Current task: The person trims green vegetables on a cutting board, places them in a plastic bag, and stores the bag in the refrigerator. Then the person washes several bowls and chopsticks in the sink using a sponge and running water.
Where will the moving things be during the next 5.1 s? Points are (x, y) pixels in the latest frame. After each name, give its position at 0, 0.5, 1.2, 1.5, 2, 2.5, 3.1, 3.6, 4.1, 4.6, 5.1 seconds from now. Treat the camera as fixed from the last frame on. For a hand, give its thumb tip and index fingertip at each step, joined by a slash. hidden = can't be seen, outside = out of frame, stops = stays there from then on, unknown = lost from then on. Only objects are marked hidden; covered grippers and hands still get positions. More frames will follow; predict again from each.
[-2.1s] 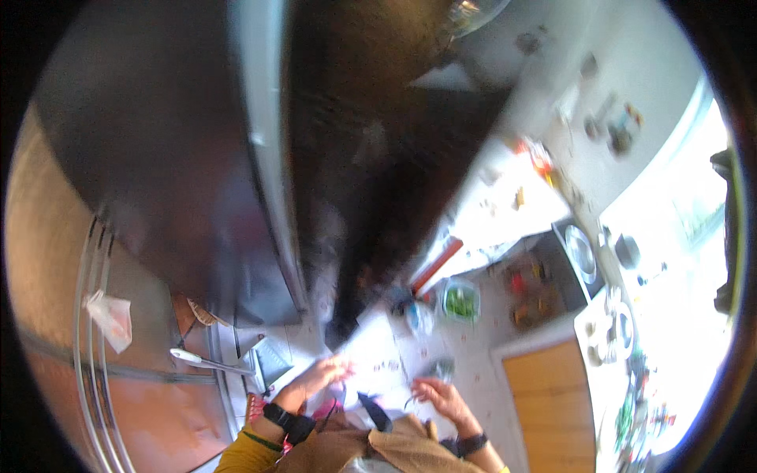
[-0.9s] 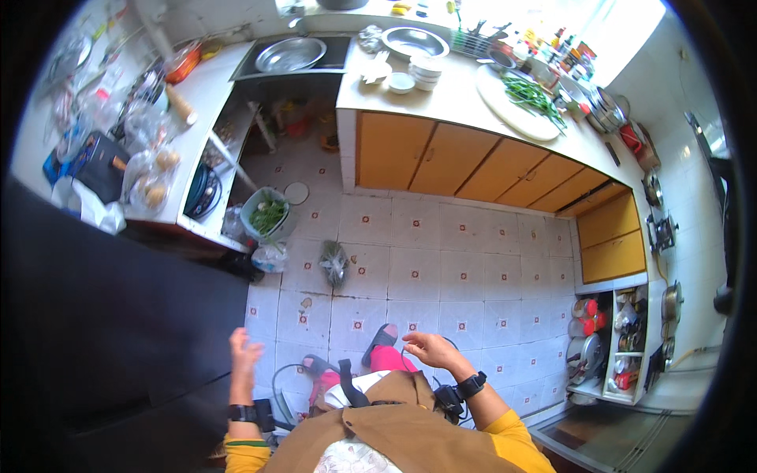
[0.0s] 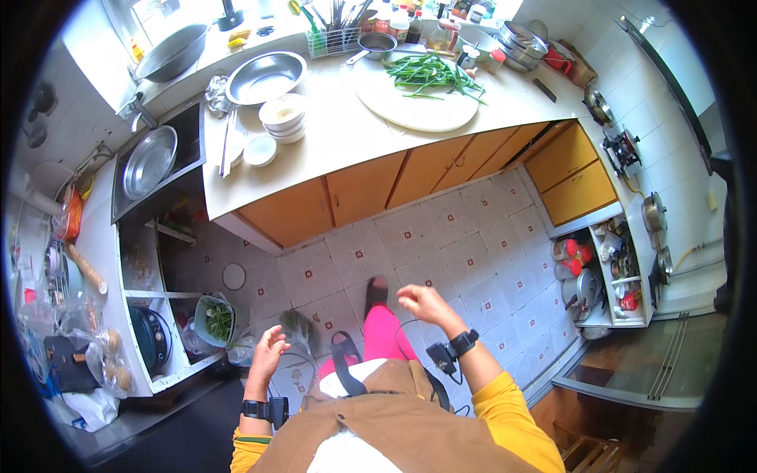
left hand: (283, 343)/(280, 328) (306, 282)/(305, 272) (323, 203)/(327, 199) (303, 195)/(308, 193) (196, 285)/(202, 286) (184, 359)/(183, 360) (173, 338)/(151, 333) (179, 233)/(169, 213) (220, 178)/(213, 160) (233, 167)/(223, 146) (189, 174)/(171, 171)
right hand: (401, 300)/(400, 292) (410, 149)/(405, 138) (383, 154)/(385, 159) (309, 192)/(311, 196) (226, 250)/(224, 253) (250, 227)/(252, 232) (295, 193)/(295, 198) (311, 120)/(324, 129) (302, 122)/(316, 128) (300, 124)/(316, 129) (342, 117)/(350, 126)

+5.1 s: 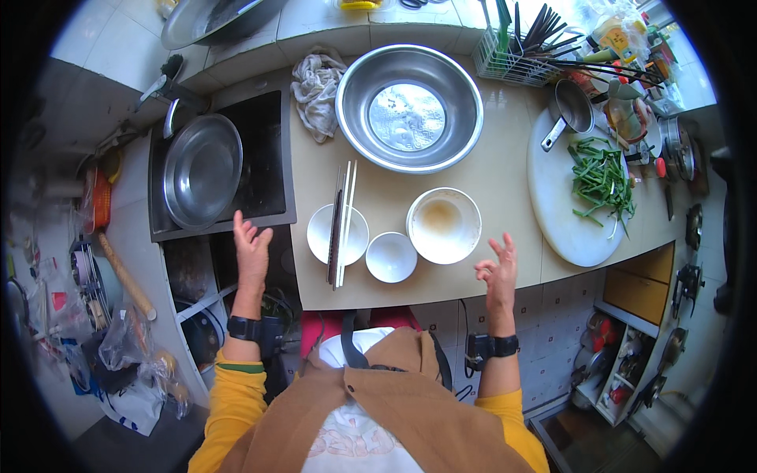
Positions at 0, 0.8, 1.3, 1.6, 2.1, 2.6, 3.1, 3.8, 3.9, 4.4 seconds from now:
large steel basin: (202, 170) (202, 170) (209, 173) (209, 171) (216, 172) (217, 171) (210, 172) (209, 172) (210, 172) (226, 163)
left hand: (268, 231)/(238, 212) (178, 212)/(183, 208) (188, 208)/(194, 204) (187, 209)/(192, 204) (190, 207)/(193, 204) (192, 208)/(198, 204) (192, 212)/(197, 207) (188, 215)/(195, 206) (188, 215)/(195, 206) (188, 208)/(196, 194)
right hand: (510, 246)/(506, 235) (240, 227)/(258, 209) (240, 190)/(259, 176) (241, 191)/(255, 175) (251, 207)/(275, 193) (253, 190)/(279, 177) (253, 191)/(260, 185) (255, 198)/(261, 190) (256, 200)/(264, 190) (278, 209)/(289, 197)

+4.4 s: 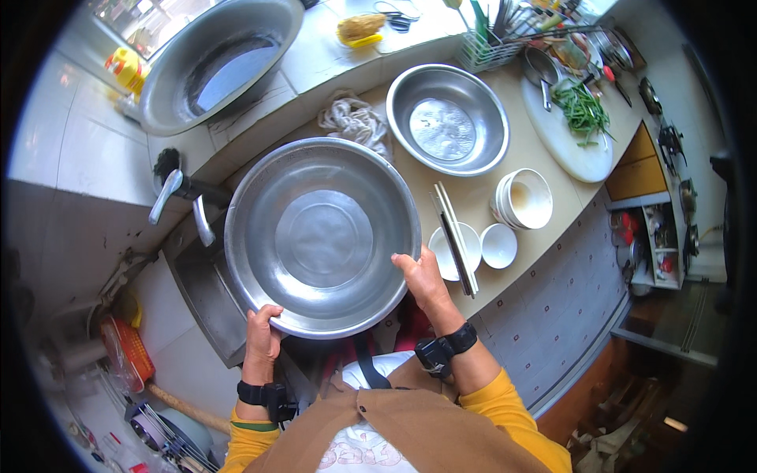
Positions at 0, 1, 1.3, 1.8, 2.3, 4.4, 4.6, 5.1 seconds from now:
large steel basin: (322, 236) (354, 190) (350, 188) (350, 188) (350, 189) (274, 262) (272, 261) (266, 262)
bunch of black and white chopsticks: (455, 239) (455, 239) (455, 239) (455, 239) (455, 239) (455, 239) (455, 239) (460, 189)
left hand: (276, 308)/(274, 291) (281, 236)/(281, 222) (280, 230)/(279, 217) (285, 225)/(286, 213) (288, 228)/(288, 214) (256, 319)/(254, 308) (254, 315)/(255, 306) (229, 324)/(214, 319)
right hand: (394, 257)/(392, 242) (427, 217)/(421, 209) (427, 215)/(420, 207) (429, 213)/(421, 207) (431, 213)/(424, 209) (326, 254)/(336, 226) (420, 244)/(438, 209) (460, 216)/(465, 198)

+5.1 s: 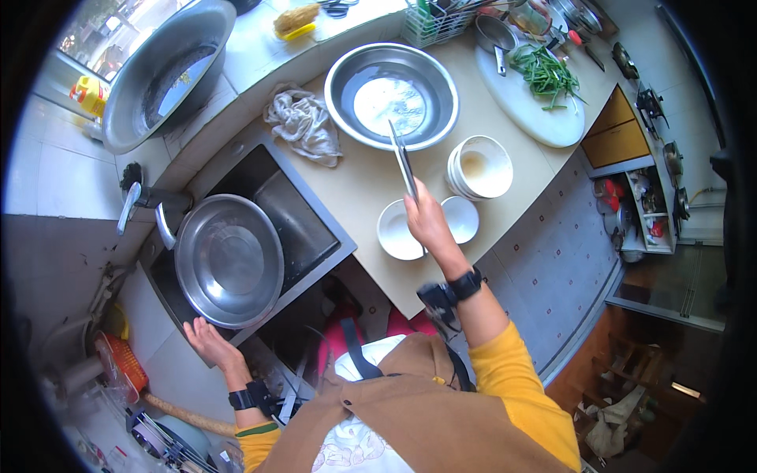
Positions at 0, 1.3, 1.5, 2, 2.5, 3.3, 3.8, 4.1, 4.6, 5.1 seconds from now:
bunch of black and white chopsticks: (405, 168) (389, 105) stops
white bowl with brown residue: (484, 167) (473, 143) (475, 130) (475, 129) (431, 160) (284, 253) (278, 256) (280, 254) stops
stack of white bowls: (471, 171) (471, 149) (476, 135) stops
medium white bowl: (402, 229) (405, 227) (404, 218) (402, 205) stops
left hand: (199, 326)/(186, 322) (382, 256)/(371, 239) (378, 251)/(368, 233) (370, 239)/(345, 234) (305, 250)/(299, 244) (288, 275)/(251, 265) (283, 276)/(246, 265) (282, 274)/(246, 263) stops
right hand: (406, 196)/(410, 176) (486, 159)/(475, 152) (491, 141)/(482, 134) (496, 133)/(492, 114) (453, 160)/(444, 147) (297, 232)/(303, 236) (291, 236)/(297, 247) (295, 232)/(302, 245) (295, 245)/(304, 254) (297, 247)/(302, 261)

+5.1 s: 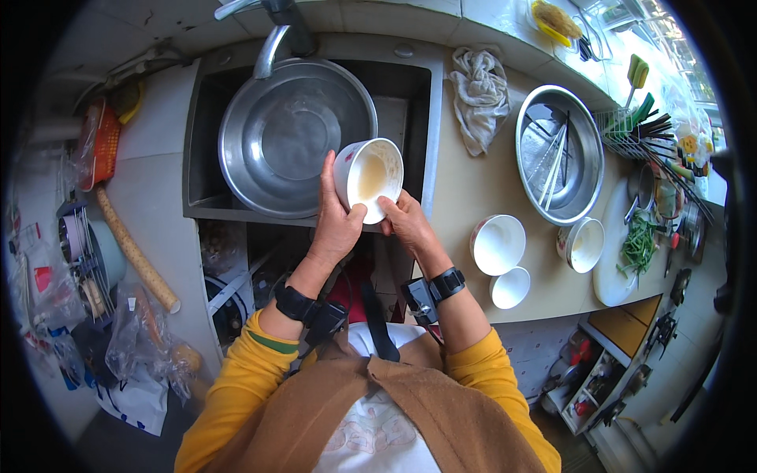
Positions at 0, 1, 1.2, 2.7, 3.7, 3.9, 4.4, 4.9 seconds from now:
right hand: (383, 189)/(374, 202) (380, 190)/(379, 187) (378, 194)/(380, 200) (394, 188)/(376, 193) (388, 180)/(381, 194) (385, 180)/(379, 198) (384, 184)/(385, 183) (383, 179)/(385, 186)

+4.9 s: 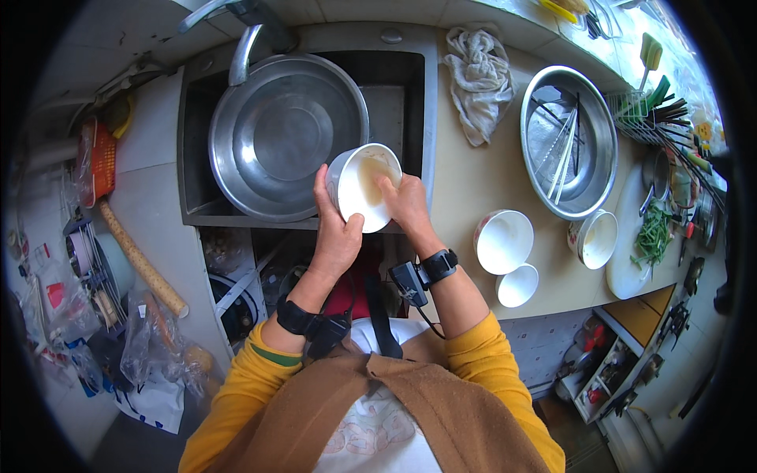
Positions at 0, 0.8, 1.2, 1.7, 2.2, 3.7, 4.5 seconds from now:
left hand: (356, 216)/(326, 167) (353, 212)/(324, 163) (349, 207)/(318, 156) (346, 206)/(315, 157) (350, 209)/(319, 159) (360, 215)/(327, 160) (354, 203)/(324, 151)

